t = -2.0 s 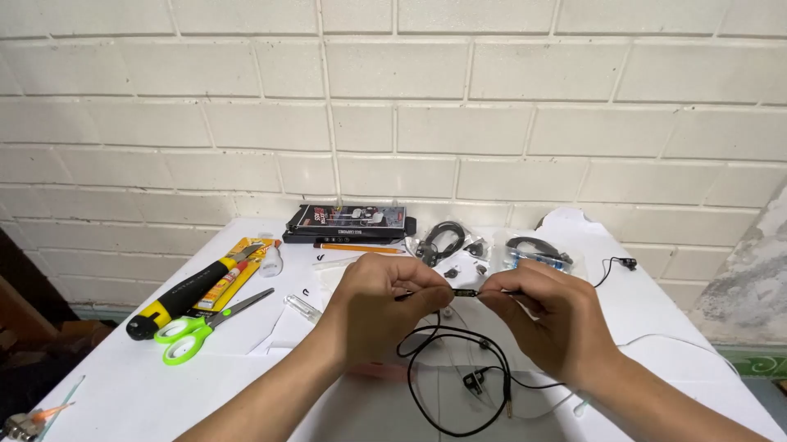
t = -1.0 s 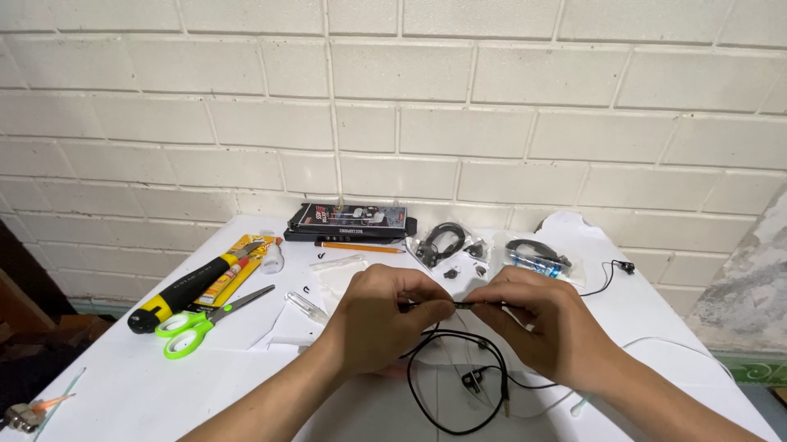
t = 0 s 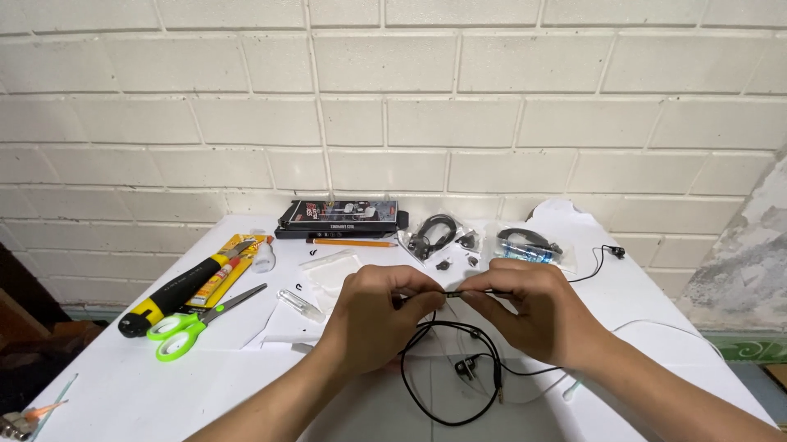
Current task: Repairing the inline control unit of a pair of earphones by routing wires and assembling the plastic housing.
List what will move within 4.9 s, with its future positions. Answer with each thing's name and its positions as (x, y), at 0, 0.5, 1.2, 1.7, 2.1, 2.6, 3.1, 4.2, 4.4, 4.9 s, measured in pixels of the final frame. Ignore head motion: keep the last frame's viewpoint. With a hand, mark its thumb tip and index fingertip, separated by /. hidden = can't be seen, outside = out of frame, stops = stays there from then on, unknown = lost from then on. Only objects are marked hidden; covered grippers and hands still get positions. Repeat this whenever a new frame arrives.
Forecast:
black wired earphones with inline control: (451, 295) (457, 295) (464, 276) (468, 271) (463, 274) (462, 276) (459, 283) (454, 288) (453, 287) (462, 283)
left hand: (436, 296)/(442, 302) (440, 292)/(445, 297) (443, 269)/(460, 269) (447, 266)/(468, 260) (438, 280)/(451, 267) (446, 285)/(452, 272) (449, 286)/(450, 278) (447, 287)/(448, 290) (441, 283)/(446, 291) (448, 290)/(453, 286)
right hand: (466, 300)/(457, 295) (468, 294)/(457, 302) (481, 277)/(468, 291) (480, 280)/(472, 278) (477, 285)/(467, 280) (482, 280)/(469, 276) (471, 288)/(465, 283) (464, 292)/(458, 293) (464, 291)/(454, 287) (475, 284)/(460, 283)

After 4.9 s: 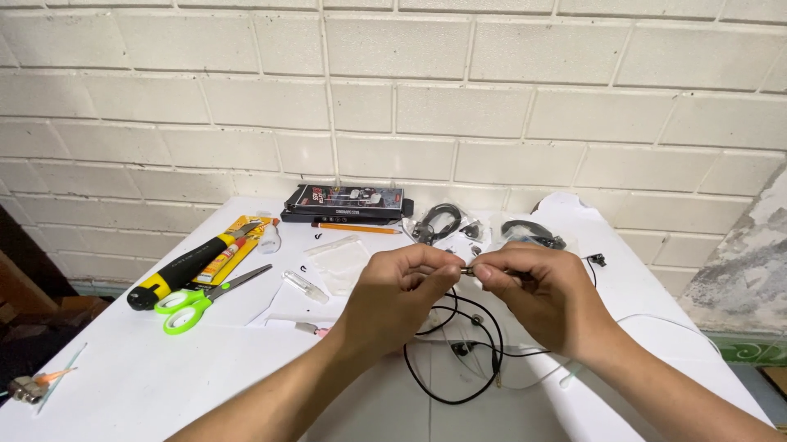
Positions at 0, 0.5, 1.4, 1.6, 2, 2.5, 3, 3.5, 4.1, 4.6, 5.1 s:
black wired earphones with inline control: (467, 271) (464, 274) (464, 273) (463, 272) (465, 274) (468, 290) (470, 290) (471, 284) (476, 285) (481, 290) (479, 281)
left hand: (453, 277)/(458, 274) (454, 284)/(457, 281) (454, 275)/(453, 278) (453, 277)/(448, 285) (450, 273)/(447, 280) (450, 289)/(450, 289) (455, 287)/(460, 288) (456, 282)/(461, 283) (461, 281)/(465, 281) (463, 282)/(468, 282) (458, 284)/(463, 272)
right hand: (480, 272)/(466, 271) (475, 275)/(463, 274) (474, 277)/(467, 279) (475, 278)/(463, 276) (476, 282)/(463, 284) (476, 300)/(469, 299) (479, 299)/(467, 315) (481, 290)/(475, 318) (485, 290)/(475, 313) (489, 308)/(467, 300) (498, 302)/(501, 295)

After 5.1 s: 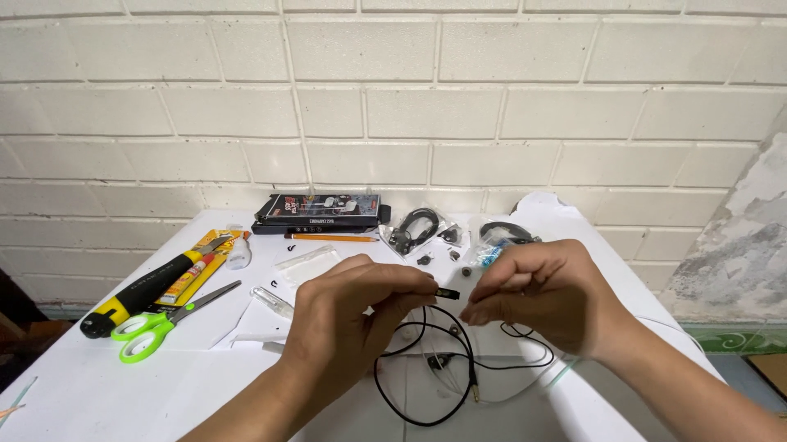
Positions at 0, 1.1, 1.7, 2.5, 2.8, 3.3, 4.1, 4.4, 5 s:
black wired earphones with inline control: (448, 293) (430, 280) (439, 293) (446, 302) (445, 300) (443, 300) (450, 307) stops
left hand: (426, 297)/(430, 285) (401, 284)/(414, 281) (417, 289)/(422, 295) (427, 300)/(432, 299) (425, 297)/(430, 297) (425, 298)/(425, 293) (433, 302)/(431, 298) (434, 303)/(437, 302) (435, 307)/(438, 304)
right hand: (472, 313)/(475, 305) (458, 282)/(455, 278) (454, 304)/(442, 287) (460, 312)/(441, 292) (459, 307)/(443, 290) (460, 306)/(448, 292) (460, 316)/(443, 295) (459, 319)/(439, 310) (458, 318)/(442, 314)

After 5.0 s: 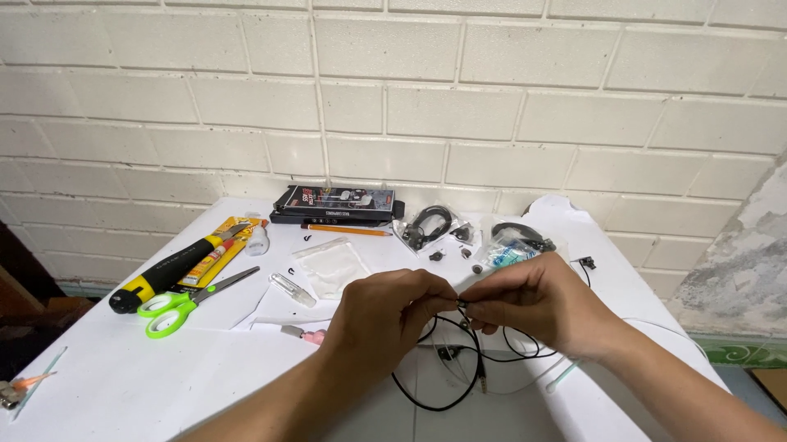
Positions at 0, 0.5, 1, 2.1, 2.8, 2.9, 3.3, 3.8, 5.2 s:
black wired earphones with inline control: (462, 304) (462, 302) (460, 302) (460, 304) (459, 305) (459, 305) (457, 304) (460, 296) (459, 281)
left hand: (448, 299)/(451, 297) (449, 298)/(450, 293) (447, 299)/(452, 298) (451, 300)/(453, 299) (450, 302)/(450, 299) (448, 301)/(451, 295) (446, 297)/(454, 290) (450, 290)/(454, 280) (451, 280)/(444, 270)
right hand: (469, 312)/(453, 308) (469, 308)/(453, 302) (469, 309)/(456, 300) (469, 316)/(455, 301) (469, 315)/(459, 303) (469, 315)/(461, 303) (463, 313)/(455, 298) (473, 303)/(463, 291) (470, 295)/(457, 280)

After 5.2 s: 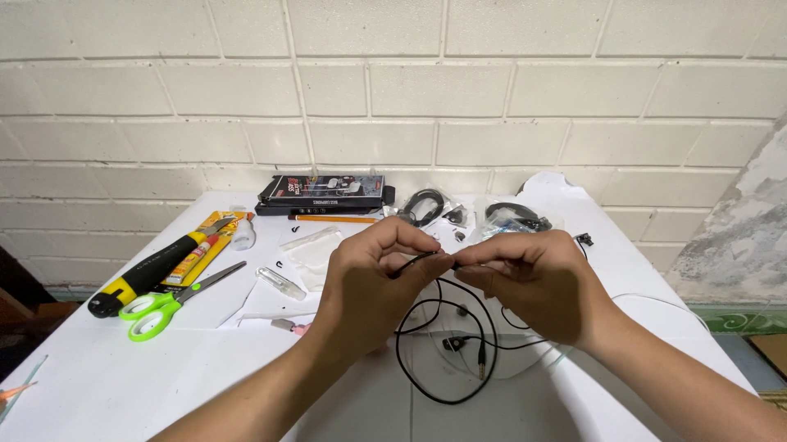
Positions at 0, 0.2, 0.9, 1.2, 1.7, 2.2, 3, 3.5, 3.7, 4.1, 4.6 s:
black wired earphones with inline control: (454, 264) (454, 269) (459, 280) (458, 281) (444, 280) (443, 285) (445, 280) (434, 285) (435, 289) (441, 287) (436, 294)
left hand: (445, 264)/(438, 254) (446, 265)/(455, 265) (442, 279)/(449, 277) (434, 280)/(436, 282) (434, 271)/(431, 281) (435, 280)/(437, 282) (433, 274)/(426, 280) (412, 276)/(415, 279) (418, 296)/(421, 295) (422, 288)/(433, 283) (415, 288)/(421, 298)
right hand: (466, 279)/(451, 263) (469, 281)/(455, 268) (471, 292)/(458, 271) (469, 294)/(455, 272) (460, 284)/(438, 273) (461, 282)/(448, 277) (459, 284)/(447, 279) (466, 277)/(456, 269) (469, 280)/(455, 270) (461, 285)/(453, 283) (469, 291)/(445, 295)

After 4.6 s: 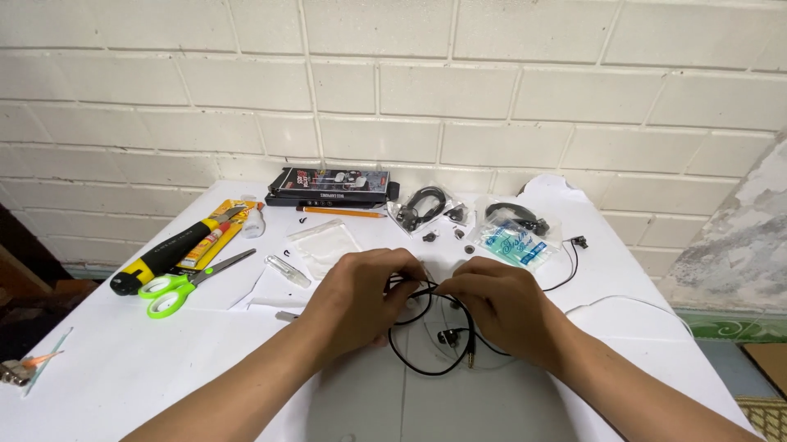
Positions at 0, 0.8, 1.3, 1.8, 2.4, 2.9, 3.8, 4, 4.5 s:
left hand: (413, 281)/(419, 291) (419, 290)/(419, 283) (422, 283)/(424, 282) (427, 280)/(422, 282) (420, 291)/(422, 297) (427, 288)/(425, 301) (424, 305)/(430, 309) (432, 302)/(432, 303) (427, 279)/(437, 272)
right hand: (464, 286)/(442, 289) (440, 282)/(441, 288) (458, 279)/(450, 264) (456, 283)/(442, 282) (453, 300)/(441, 299) (448, 295)/(443, 290) (446, 306)/(453, 314) (448, 306)/(455, 318) (456, 295)/(461, 319)

